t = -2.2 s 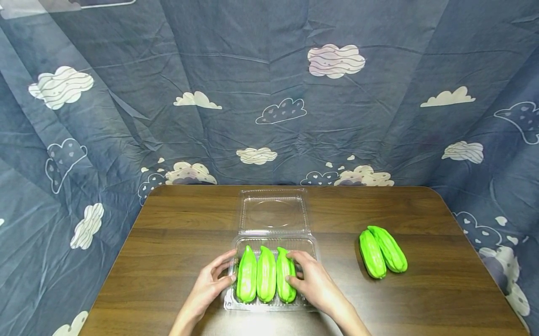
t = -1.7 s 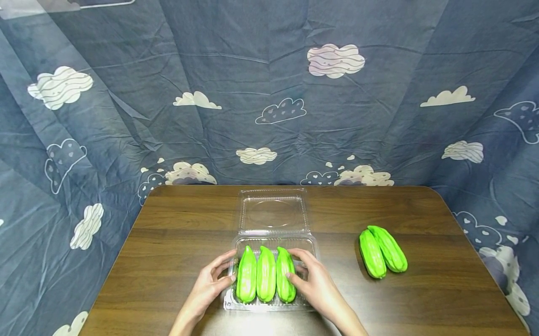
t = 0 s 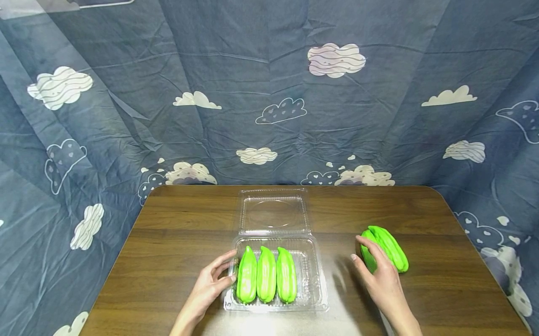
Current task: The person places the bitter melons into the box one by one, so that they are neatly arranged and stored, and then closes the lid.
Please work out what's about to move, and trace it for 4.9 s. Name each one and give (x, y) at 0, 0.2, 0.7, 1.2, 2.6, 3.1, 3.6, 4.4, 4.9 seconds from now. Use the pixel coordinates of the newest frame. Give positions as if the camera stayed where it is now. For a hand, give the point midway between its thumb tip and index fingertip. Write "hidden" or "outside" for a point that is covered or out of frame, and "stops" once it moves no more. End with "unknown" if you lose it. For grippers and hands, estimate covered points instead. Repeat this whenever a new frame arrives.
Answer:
green bitter melon: (391, 248) (391, 248) (388, 246) (386, 244) (384, 236) (368, 240) (351, 247) (325, 254) (310, 263)
right hand: (361, 245) (368, 242) (386, 234) (390, 236) (392, 230) (376, 234) (360, 241) (335, 247) (320, 251)

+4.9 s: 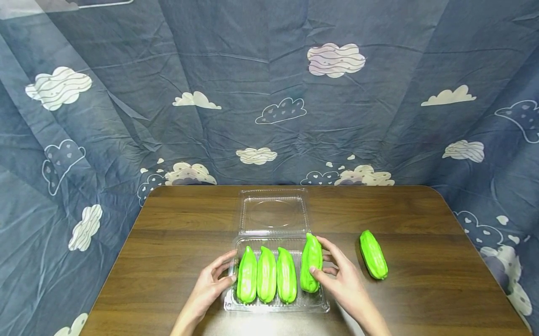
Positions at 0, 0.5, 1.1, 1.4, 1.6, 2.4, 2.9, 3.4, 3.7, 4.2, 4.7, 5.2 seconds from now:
green bitter melon: (373, 255) (373, 255) (373, 255) (373, 255) (373, 255) (373, 255) (373, 255) (373, 255) (373, 252) (374, 253) (365, 255) (352, 251)
right hand: (320, 251) (313, 257) (311, 258) (310, 265) (310, 266) (324, 259) (356, 252) (372, 244) (374, 245) (375, 245) (370, 246) (359, 247)

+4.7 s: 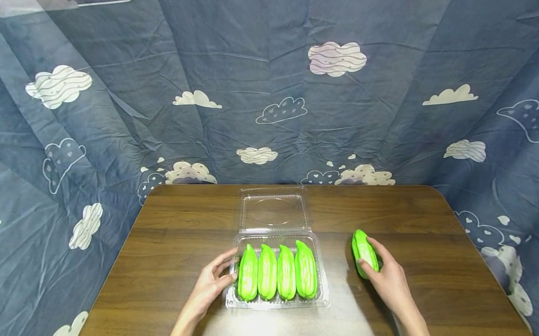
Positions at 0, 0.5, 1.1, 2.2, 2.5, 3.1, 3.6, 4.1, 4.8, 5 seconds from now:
green bitter melon: (365, 255) (352, 251) (341, 251) (303, 254) (291, 257) (269, 264) (259, 266) stops
right hand: (370, 246) (359, 247) (349, 246) (314, 251) (304, 254) (282, 258) (272, 259) (266, 258) (279, 250) (287, 244)

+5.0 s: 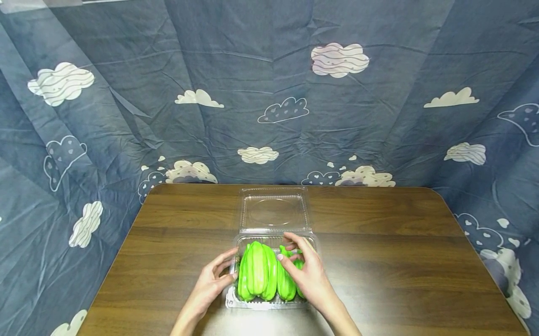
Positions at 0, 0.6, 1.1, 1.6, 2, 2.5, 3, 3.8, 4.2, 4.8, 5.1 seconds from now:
clear plastic box's hinged lid: (275, 210) (275, 210) (275, 210) (274, 209) (275, 204) (275, 199) (275, 198) (276, 202) (277, 207) (279, 223) (280, 234)
right hand: (288, 245) (316, 221) (320, 210) (318, 213) (317, 212) (319, 209) (319, 208) (321, 211) (322, 215) (325, 225) (324, 231)

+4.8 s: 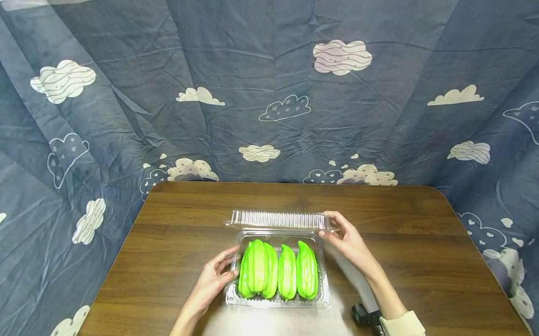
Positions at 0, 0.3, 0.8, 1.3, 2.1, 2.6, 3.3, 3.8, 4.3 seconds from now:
clear plastic box's hinged lid: (280, 221) (281, 233) (279, 248) (279, 257) (279, 264) stops
left hand: (247, 259) (247, 259) (245, 258) (240, 252) (239, 261) (242, 272) stops
right hand: (326, 224) (325, 230) (325, 243) (324, 252) (325, 259) (327, 259) (333, 266) (335, 274) (333, 277)

